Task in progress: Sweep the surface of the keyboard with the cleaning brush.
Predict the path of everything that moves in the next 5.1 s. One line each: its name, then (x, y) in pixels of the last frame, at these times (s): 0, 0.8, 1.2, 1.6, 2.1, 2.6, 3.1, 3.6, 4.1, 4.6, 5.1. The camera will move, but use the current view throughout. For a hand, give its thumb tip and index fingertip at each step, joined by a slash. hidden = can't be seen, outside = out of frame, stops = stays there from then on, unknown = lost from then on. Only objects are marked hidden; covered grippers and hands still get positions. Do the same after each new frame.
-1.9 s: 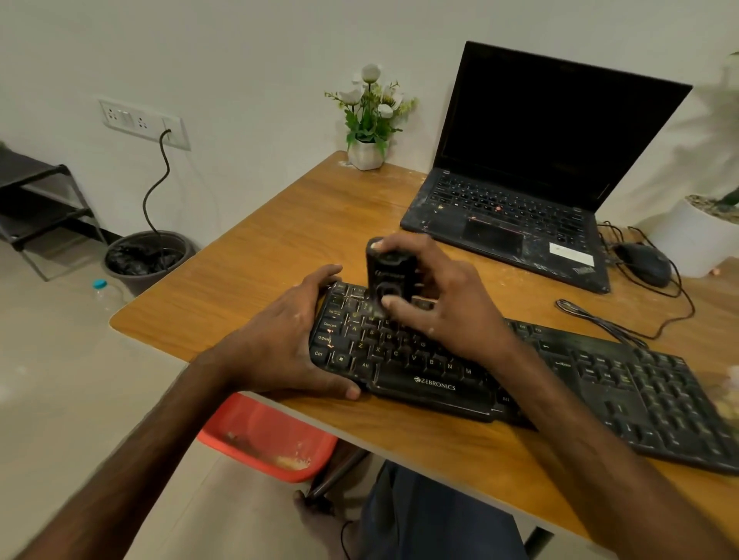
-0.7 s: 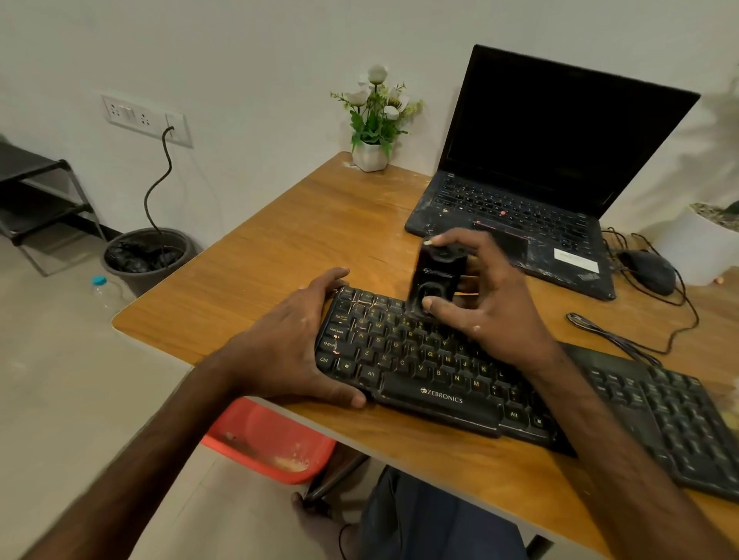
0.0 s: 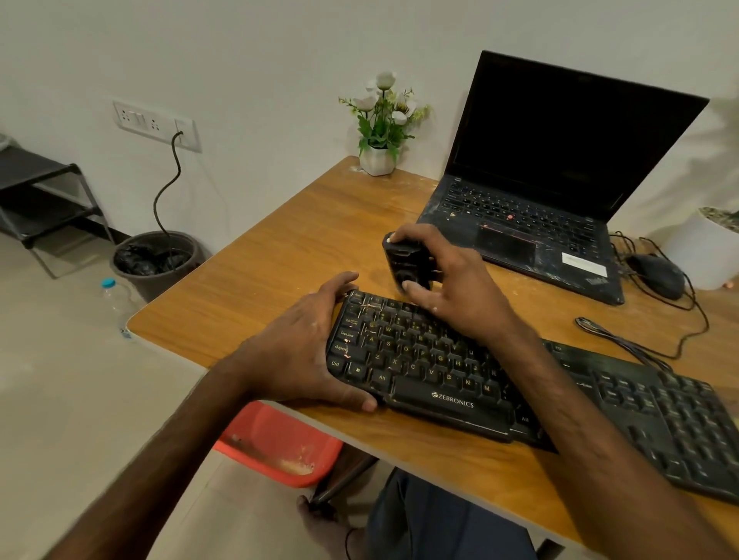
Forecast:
black cleaning brush: (409, 263) (388, 268) (378, 279) (388, 261) (363, 259) (342, 274) (365, 258) (356, 256) (410, 265) (398, 278) (348, 332)
left hand: (372, 410)/(361, 269) (372, 409)/(363, 267) (371, 409)/(363, 266) (373, 407)/(362, 262) (363, 406)/(341, 241) (366, 398)/(333, 237) (364, 397)/(331, 235) (362, 395)/(333, 236) (363, 396)/(347, 247) (362, 400)/(351, 253) (368, 399)/(355, 260)
right hand: (403, 285)/(396, 231) (382, 295)/(385, 238) (379, 300)/(371, 244) (382, 285)/(377, 231) (357, 283)/(358, 225) (343, 291)/(332, 233) (360, 277)/(342, 225) (352, 278)/(348, 221) (402, 293)/(400, 235) (385, 303)/(398, 235) (349, 349)/(349, 283)

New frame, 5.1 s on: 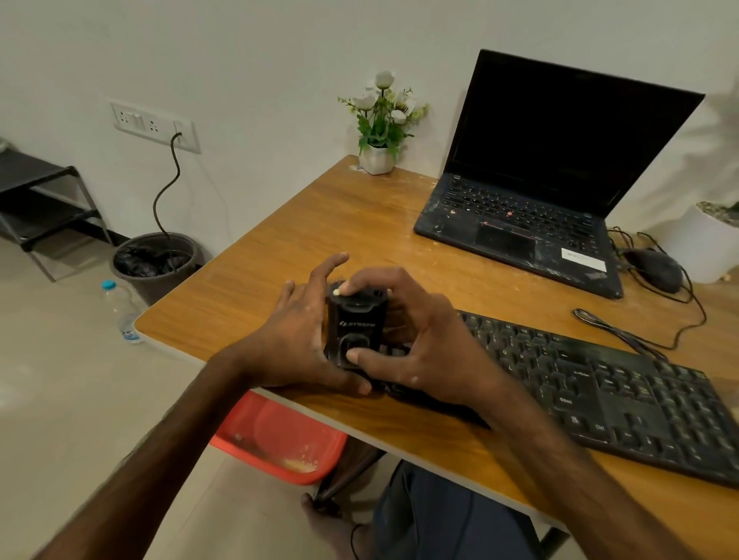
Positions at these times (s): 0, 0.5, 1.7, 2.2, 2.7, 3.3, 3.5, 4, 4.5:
black cleaning brush: (356, 328) (403, 281) (422, 269) (372, 284) (353, 323) (360, 330) (410, 278) (391, 279) (364, 282)
right hand: (356, 346)/(356, 280) (394, 294)/(412, 231) (413, 280)/(434, 225) (363, 304)/(369, 245) (349, 342)/(345, 280) (361, 351)/(362, 284) (399, 301)/(411, 241) (384, 302)/(401, 239) (362, 298)/(367, 238)

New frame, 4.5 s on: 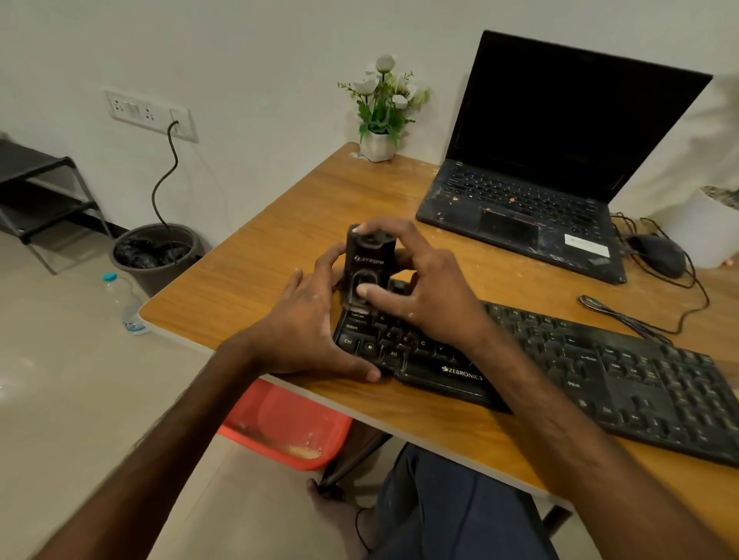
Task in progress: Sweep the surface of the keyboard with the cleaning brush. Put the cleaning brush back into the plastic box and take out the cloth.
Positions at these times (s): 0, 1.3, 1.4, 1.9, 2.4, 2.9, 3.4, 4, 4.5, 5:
black cleaning brush: (368, 268) (391, 339) (406, 318) (450, 318) (522, 306) (600, 352) outside outside outside outside
left hand: (380, 380)/(356, 237) (381, 373)/(361, 247) (380, 378)/(362, 248) (379, 379)/(360, 249) (378, 370)/(360, 247) (434, 367)/(422, 290) outside outside outside (719, 460)/(654, 335)
right hand: (366, 284)/(371, 224) (376, 365)/(390, 293) (393, 339)/(407, 273) (435, 339)/(456, 273) (498, 318)/(544, 260) (587, 358)/(641, 314) outside outside outside outside

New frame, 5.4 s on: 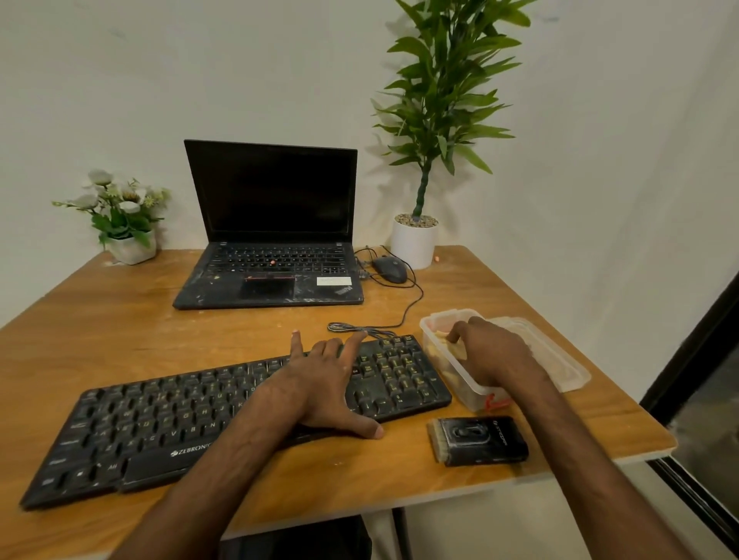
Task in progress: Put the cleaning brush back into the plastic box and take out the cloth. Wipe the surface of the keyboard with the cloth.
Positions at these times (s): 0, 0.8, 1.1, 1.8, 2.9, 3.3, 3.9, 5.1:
yellow cloth: (453, 345) (483, 318) (468, 306) (281, 357) (289, 363) (299, 354) (324, 356) (303, 360)
black Zebronics keyboard: (248, 411) (143, 432) (145, 433) (147, 433) (137, 433) stops
left hand: (382, 430)/(364, 323) (306, 472)/(296, 335) (319, 453)/(282, 343) (308, 455)/(273, 353) (307, 450)/(277, 353) (304, 451)/(274, 354) (305, 454)/(275, 352) (306, 458)/(278, 354)
right hand: (448, 358)/(449, 333) (497, 299)/(486, 292) (480, 273)/(461, 275) (291, 362)/(268, 348) (317, 368)/(283, 360) (328, 354)/(293, 351) (351, 360)/(323, 356) (318, 360)/(297, 348)

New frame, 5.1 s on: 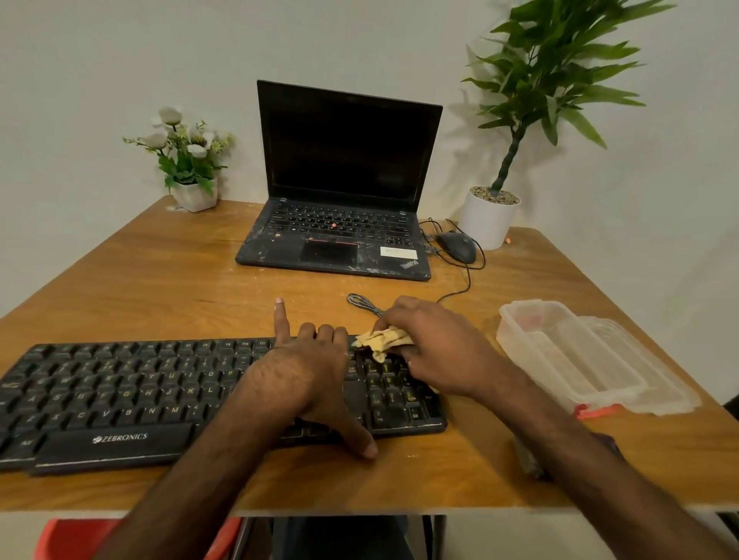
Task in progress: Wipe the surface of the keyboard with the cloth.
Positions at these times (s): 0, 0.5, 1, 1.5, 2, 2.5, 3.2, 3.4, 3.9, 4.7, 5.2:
yellow cloth: (383, 341) (362, 336) (378, 331) (414, 317) (407, 327) (442, 368) (453, 398) (430, 347) (438, 385) (410, 341) (443, 411)
left hand: (375, 444)/(344, 325) (371, 444)/(335, 333) (373, 442)/(338, 326) (372, 442)/(341, 323) (384, 441)/(354, 318) (421, 429)/(376, 311) (417, 425)/(375, 321) (417, 427)/(377, 324) (418, 428)/(374, 331) stops
right hand: (391, 340)/(368, 323) (360, 336)/(356, 325) (370, 328)/(369, 319) (411, 324)/(401, 305) (414, 336)/(402, 309) (427, 351)/(427, 337) (437, 384)/(430, 364) (429, 341)/(426, 320) (441, 379)/(439, 365) (426, 348)/(406, 322) (453, 431)/(436, 371)

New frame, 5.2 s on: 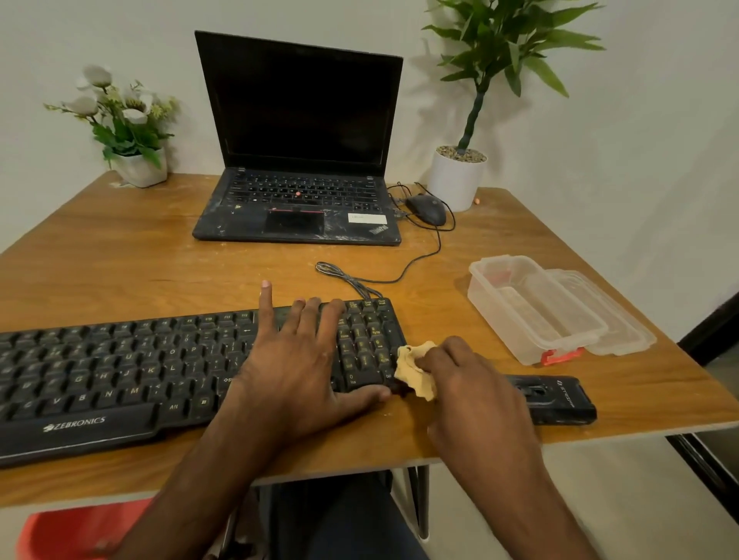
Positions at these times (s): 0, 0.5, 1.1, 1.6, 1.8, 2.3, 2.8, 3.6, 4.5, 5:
yellow cloth: (416, 369) (412, 376) (370, 374) (338, 386) (389, 371) (388, 367) (409, 353) (364, 357) (382, 347) (364, 334)
left hand: (392, 386)/(342, 296) (359, 401)/(322, 279) (367, 398)/(317, 306) (361, 396)/(313, 313) (367, 398)/(318, 302) (366, 399)/(318, 305) (367, 399)/(318, 301) (366, 396)/(318, 300) (368, 401)/(319, 306) (366, 401)/(318, 306)
right hand: (427, 387)/(407, 331) (418, 465)/(409, 391) (389, 419)/(371, 374) (373, 430)/(354, 387) (414, 437)/(394, 378) (398, 386)/(384, 323) (424, 369)/(410, 314) (378, 368)/(346, 318) (395, 324)/(399, 293) (369, 332)/(373, 307)

